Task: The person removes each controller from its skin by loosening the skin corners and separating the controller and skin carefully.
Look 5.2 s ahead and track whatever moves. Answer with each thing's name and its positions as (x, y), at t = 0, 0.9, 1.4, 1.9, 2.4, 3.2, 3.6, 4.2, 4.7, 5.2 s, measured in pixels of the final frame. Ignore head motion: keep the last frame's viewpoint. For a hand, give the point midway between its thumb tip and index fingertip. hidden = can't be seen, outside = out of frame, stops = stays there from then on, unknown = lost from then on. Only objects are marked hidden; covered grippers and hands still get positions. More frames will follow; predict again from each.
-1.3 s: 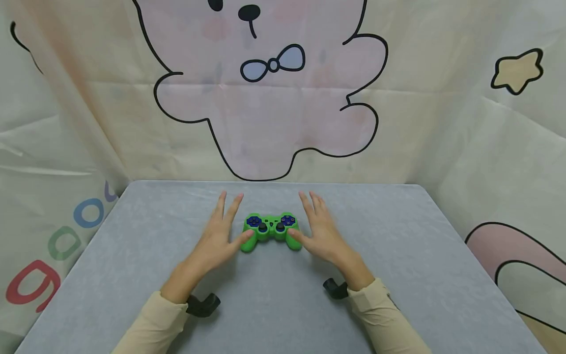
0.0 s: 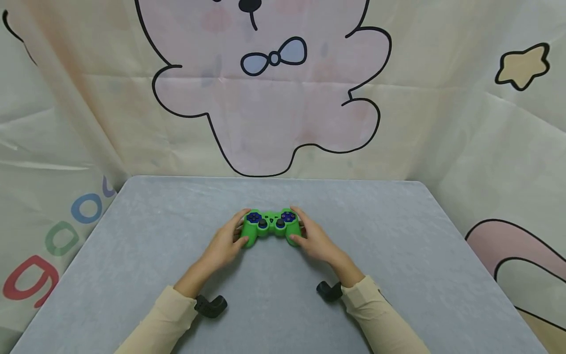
blue game controller: (271, 221) (270, 224) (270, 226) (271, 229) (271, 231) (272, 239) stops
green silicone controller skin: (271, 226) (270, 228) (270, 229) (271, 232) (271, 236) (272, 244) stops
left hand: (252, 224) (251, 227) (255, 223) (259, 220) (258, 219) (262, 230) (262, 236) (261, 245) (261, 244) (265, 234)
right hand: (294, 222) (294, 221) (293, 223) (289, 227) (288, 229) (288, 239) stops

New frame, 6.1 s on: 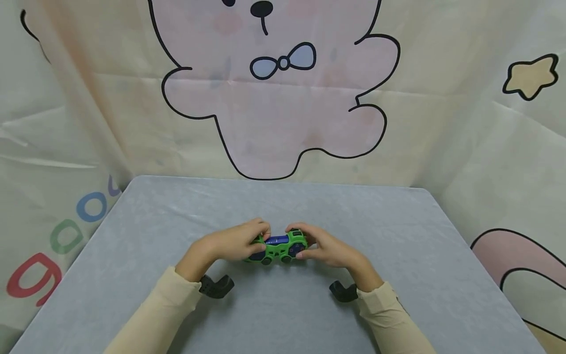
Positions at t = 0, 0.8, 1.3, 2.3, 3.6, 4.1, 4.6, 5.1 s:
left hand: (268, 247) (263, 245) (257, 241) (258, 237) (249, 230) (248, 234) (225, 206) (254, 235)

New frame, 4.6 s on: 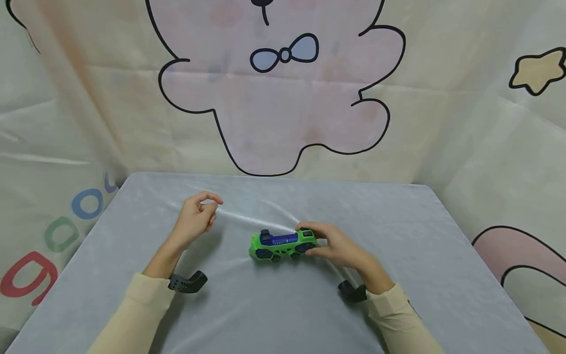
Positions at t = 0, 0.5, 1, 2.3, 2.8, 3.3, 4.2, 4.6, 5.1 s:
left hand: (225, 204) (255, 233) (254, 235) (268, 221) (271, 228) (274, 227) (274, 239) stops
right hand: (305, 242) (302, 238) (302, 237) (301, 232) (302, 235) (300, 230) (302, 244) (305, 242) (311, 239)

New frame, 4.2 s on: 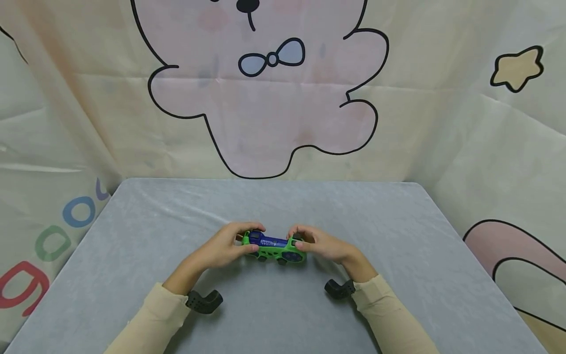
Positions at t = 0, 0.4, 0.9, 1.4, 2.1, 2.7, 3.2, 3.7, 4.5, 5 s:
blue game controller: (273, 245) (273, 245) (274, 243) (272, 238) (272, 234) stops
green silicone controller skin: (272, 252) (272, 252) (273, 249) (272, 244) (273, 240) stops
left hand: (266, 240) (265, 239) (266, 237) (263, 234) (263, 230) (264, 230) (265, 229) (265, 229) (264, 226) (264, 219)
right hand: (294, 244) (296, 242) (302, 238) (303, 239) (302, 233) (299, 234) (301, 234) (304, 236) (309, 240) (293, 220)

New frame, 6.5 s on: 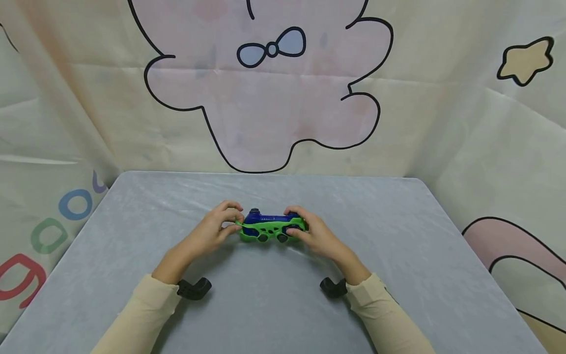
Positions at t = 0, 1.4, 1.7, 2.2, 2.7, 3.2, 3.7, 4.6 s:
left hand: (244, 228) (269, 234) (267, 233) (267, 236) (269, 242) (268, 246) (264, 227) (261, 225)

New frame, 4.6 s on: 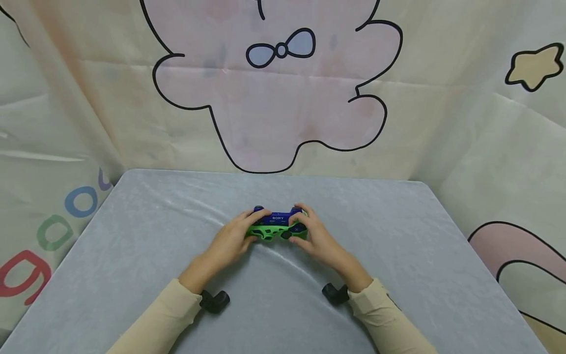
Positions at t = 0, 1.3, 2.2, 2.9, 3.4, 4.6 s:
right hand: (292, 234) (294, 245) (305, 228) (308, 232) (307, 224) (310, 225)

